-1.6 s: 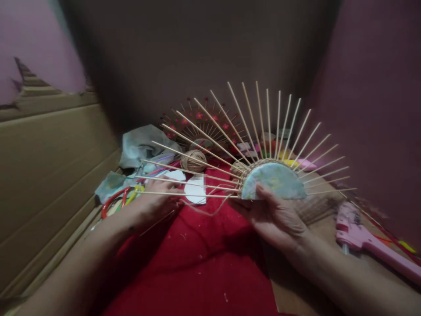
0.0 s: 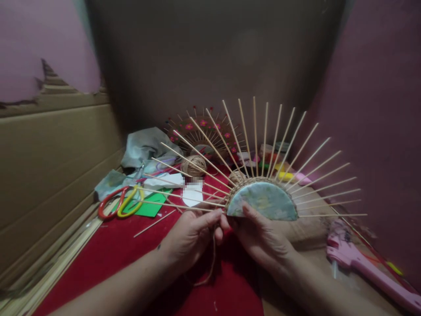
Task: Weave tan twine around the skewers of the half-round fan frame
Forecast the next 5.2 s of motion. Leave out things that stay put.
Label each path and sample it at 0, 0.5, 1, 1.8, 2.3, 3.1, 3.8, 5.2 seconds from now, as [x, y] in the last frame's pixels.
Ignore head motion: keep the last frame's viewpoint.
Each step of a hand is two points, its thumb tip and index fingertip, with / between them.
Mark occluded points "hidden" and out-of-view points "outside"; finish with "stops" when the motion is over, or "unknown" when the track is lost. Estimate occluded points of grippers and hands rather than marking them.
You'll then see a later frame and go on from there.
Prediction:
half-round skewer fan frame: [261, 194] [257, 196] [255, 196] [255, 197] [255, 198] [254, 197] stops
tan twine strand: [212, 265] [202, 271] [200, 271] [200, 271] [201, 273] [204, 275] [203, 280] [199, 281]
left hand: [223, 210]/[227, 224] [224, 213]/[226, 232] [222, 213]/[221, 229] [223, 214]/[225, 218] [223, 214]/[226, 218] [224, 218]/[228, 220] [225, 226]/[228, 229] [228, 226]/[222, 251]

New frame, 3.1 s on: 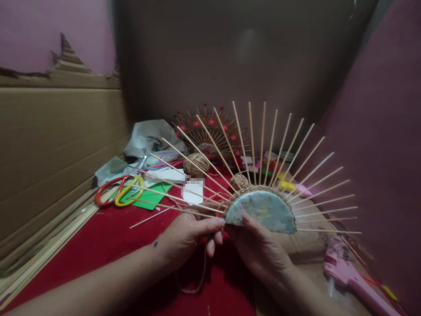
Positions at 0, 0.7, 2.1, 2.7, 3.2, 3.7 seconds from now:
tan twine strand: [202, 277] [199, 282] [195, 283] [193, 280] [175, 242] [185, 217]
left hand: [227, 220]/[230, 223] [227, 229]/[229, 232] [229, 229]/[221, 254] [229, 231]/[226, 244] [210, 214]/[206, 220] [174, 201]/[176, 204]
right hand: [244, 213]/[237, 211] [243, 212]/[236, 211] [244, 210]/[240, 211] [246, 206]/[242, 207] [248, 208]/[253, 207] [249, 206]/[253, 203]

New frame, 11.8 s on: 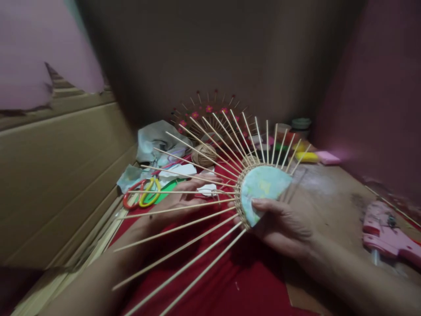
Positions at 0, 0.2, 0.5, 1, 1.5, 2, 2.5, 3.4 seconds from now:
half-round skewer fan frame: [258, 187] [258, 187] [254, 194] [250, 197] [254, 193] [255, 190] [254, 191] [242, 217]
tan twine strand: [220, 191] [223, 189] [223, 202] [214, 200] [206, 199] [200, 187] [203, 188] hidden
left hand: [211, 206]/[221, 184] [214, 197]/[217, 201] [220, 192]/[221, 200] [225, 196]/[225, 201] [199, 188]/[197, 191] [170, 174]/[168, 175] [176, 169]/[172, 172] unknown
right hand: [253, 204]/[244, 185] [251, 204]/[243, 184] [250, 217]/[236, 196] [248, 222]/[232, 199] [249, 213]/[239, 190] [247, 207]/[249, 195] [249, 207]/[249, 188] [254, 247]/[229, 225]

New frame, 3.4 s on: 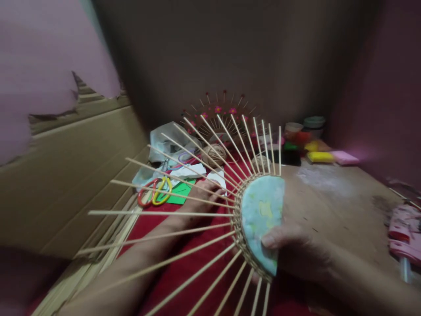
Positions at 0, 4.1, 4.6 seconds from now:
half-round skewer fan frame: [256, 216] [265, 210] [268, 218]
right hand: [269, 247]/[242, 224] [266, 214]/[254, 192] [277, 222]/[267, 215]

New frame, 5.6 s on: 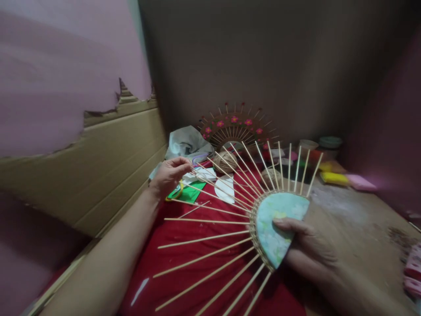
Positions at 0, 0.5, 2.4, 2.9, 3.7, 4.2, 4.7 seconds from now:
half-round skewer fan frame: [273, 219] [278, 238] [270, 227] stops
tan twine strand: [218, 186] [239, 213] hidden hidden [230, 197] [215, 184] [216, 185]
left hand: [193, 167]/[191, 168] [227, 194]/[224, 197] unknown
right hand: [274, 223]/[266, 202] [290, 244]/[279, 236] [277, 241]/[255, 207] [277, 240]/[254, 210] [275, 236]/[260, 211] [273, 233]/[264, 208] [278, 234]/[270, 212]

